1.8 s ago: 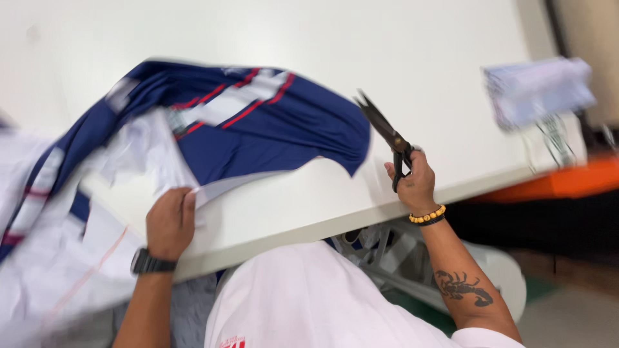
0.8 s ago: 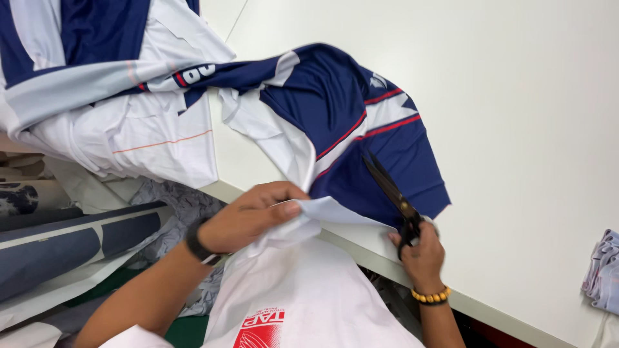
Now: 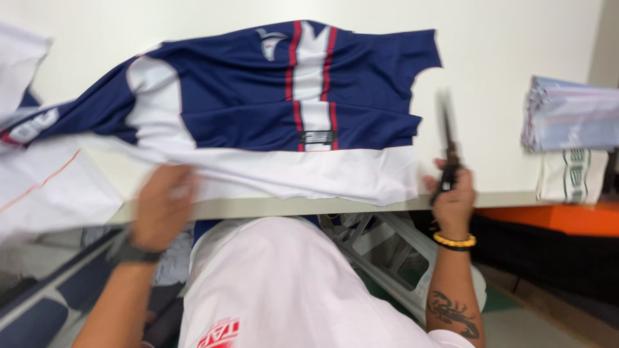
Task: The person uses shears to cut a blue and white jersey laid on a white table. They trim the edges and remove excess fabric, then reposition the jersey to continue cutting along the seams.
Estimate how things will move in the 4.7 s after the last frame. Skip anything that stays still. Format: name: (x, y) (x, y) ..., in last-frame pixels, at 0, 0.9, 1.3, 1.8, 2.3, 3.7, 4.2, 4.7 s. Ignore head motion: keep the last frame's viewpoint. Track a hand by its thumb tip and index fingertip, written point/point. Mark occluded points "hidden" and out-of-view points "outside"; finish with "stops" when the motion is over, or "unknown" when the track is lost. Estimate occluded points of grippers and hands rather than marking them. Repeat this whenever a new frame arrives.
black tailor's shears: (450, 155) (368, 156) hidden hidden hidden (456, 72) (390, 126) (402, 133)
blue and white jersey fabric: (232, 106) (206, 107) (300, 169) outside outside outside (268, 25) (281, 19)
left hand: (194, 181)/(191, 173) (138, 174)/(129, 168) (151, 276)/(156, 259) outside outside (162, 91)/(151, 57) (194, 115)/(153, 91) (129, 44)/(94, 8)
right hand: (441, 179)/(448, 168) (388, 174)/(389, 157) (474, 135)/(480, 130) (442, 77)/(450, 70) (460, 66)/(472, 57) (429, 100)/(448, 92) (382, 158)/(408, 147) (389, 166)/(414, 159)

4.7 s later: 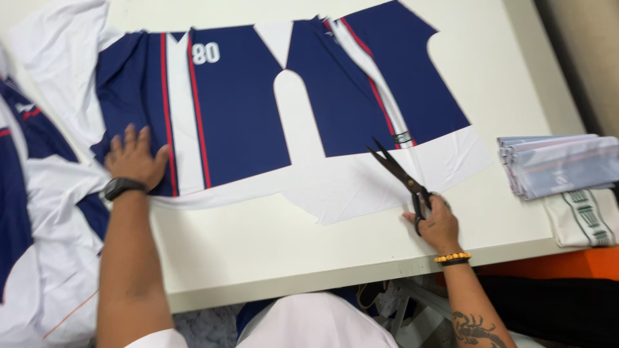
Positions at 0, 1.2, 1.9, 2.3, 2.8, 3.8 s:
black tailor's shears: (409, 184) (430, 252) (391, 343) (376, 316) (364, 293) (355, 268)
blue and white jersey fabric: (285, 106) (279, 165) (296, 185) (294, 189) (294, 184) (290, 183)
left hand: (168, 148)/(144, 127) (309, 261)/(297, 231) (340, 276)/(335, 272) (342, 278)/(336, 273) stops
right hand: (402, 216)/(426, 206) (429, 304)/(417, 278) outside outside (372, 328)/(371, 335) (362, 297)/(360, 307)

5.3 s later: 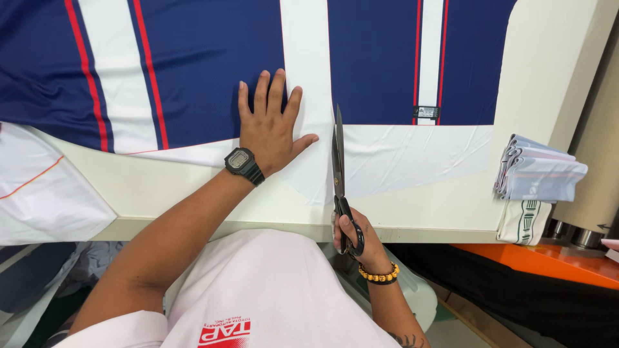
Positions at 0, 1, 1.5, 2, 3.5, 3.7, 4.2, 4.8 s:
black tailor's shears: (339, 184) (340, 172) (340, 153) (339, 141) (338, 92) (337, 89) (336, 84) (335, 66)
blue and white jersey fabric: (290, 68) (289, 63) (286, 58) (288, 46) (278, 20) (275, 18) (271, 14) (271, 15)
left hand: (316, 137)/(298, 89) (313, 140)/(294, 91) (312, 140)/(293, 91) (321, 95)/(298, 32) (314, 90)/(289, 27) unknown
right hand: (344, 215)/(338, 226) (339, 201)/(338, 216) (344, 181)/(338, 197) (346, 168)/(338, 186) (346, 117)/(340, 140) (345, 110)/(338, 134) (342, 106)/(338, 129) (342, 85)/(339, 111)

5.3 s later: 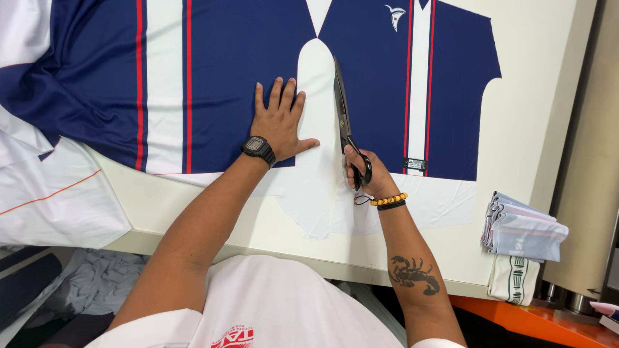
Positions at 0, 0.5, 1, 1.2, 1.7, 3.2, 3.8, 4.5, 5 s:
black tailor's shears: (345, 126) (351, 129) (351, 117) (351, 116) (364, 118) (377, 113) (383, 107) (379, 98) (378, 97)
blue and white jersey fabric: (292, 89) (294, 89) (289, 94) (291, 97) (300, 98) (302, 98) (301, 93) stops
left hand: (318, 143)/(300, 94) (318, 144)/(301, 94) (326, 136)/(302, 92) (328, 136)/(303, 92) (329, 138)/(306, 94) (328, 142)/(306, 99) stops
right hand: (347, 145)/(350, 164) (356, 144)/(358, 163) (362, 132)/(358, 153) (362, 132)/(359, 151) (371, 133)/(377, 151) (385, 132)/(397, 146) (398, 125)/(409, 139) (399, 112)/(403, 126) (399, 111)/(406, 124)

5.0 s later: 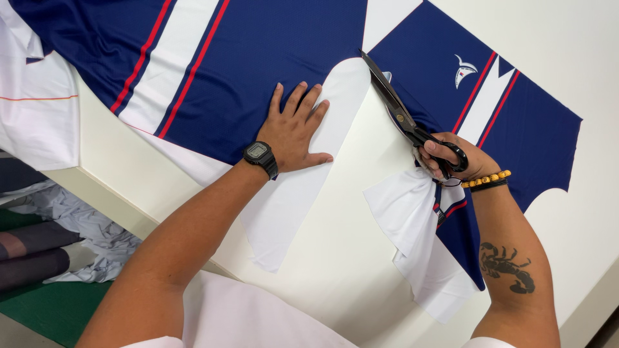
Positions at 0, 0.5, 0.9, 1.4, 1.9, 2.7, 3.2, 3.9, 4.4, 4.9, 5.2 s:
black tailor's shears: (403, 120) (404, 120) (403, 122) (401, 122) (403, 121) (265, 340) (218, 331) (227, 308) (236, 283) (246, 278) (255, 275)
blue and white jersey fabric: (313, 92) (312, 92) (311, 92) (310, 92) (310, 90) (264, 143) (224, 144) (226, 134) (228, 134) (224, 136) (219, 143)
right hand: (424, 141)/(430, 161) (425, 143)/(433, 163) (422, 146)/(433, 166) (421, 146)/(429, 165) (430, 147)/(422, 162) outside outside outside (200, 328)/(195, 331) (211, 322)/(211, 329) (227, 318)/(232, 329)

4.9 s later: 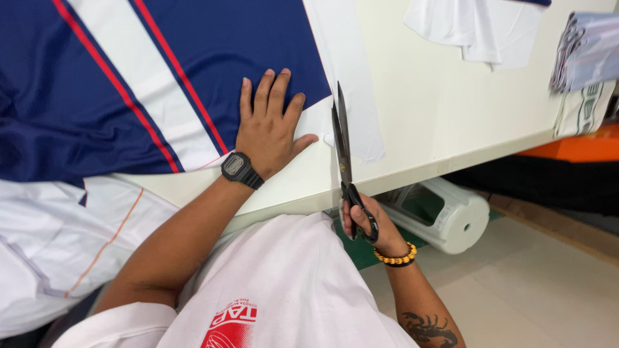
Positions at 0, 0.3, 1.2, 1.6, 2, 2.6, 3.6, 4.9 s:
black tailor's shears: (346, 169) (350, 162) (347, 160) (347, 157) (347, 155) (341, 133) (337, 116) (331, 99)
blue and white jersey fabric: (237, 72) (238, 82) (238, 88) (237, 85) (237, 78) (239, 71) (238, 54) (231, 21)
left hand: (315, 142)/(299, 98) (308, 147)/(297, 106) (311, 147)/(298, 106) (311, 146)/(297, 105) (311, 146)/(298, 104) (311, 143)/(296, 98) (294, 94)/(265, 43) (295, 92)/(263, 40)
right hand: (351, 208)/(346, 215) (359, 199)/(359, 206) (355, 192)/(354, 202) (353, 189)/(354, 202) (351, 188)/(354, 201) (350, 168)/(347, 179) (346, 149)/(346, 165) (334, 131)/(340, 151)

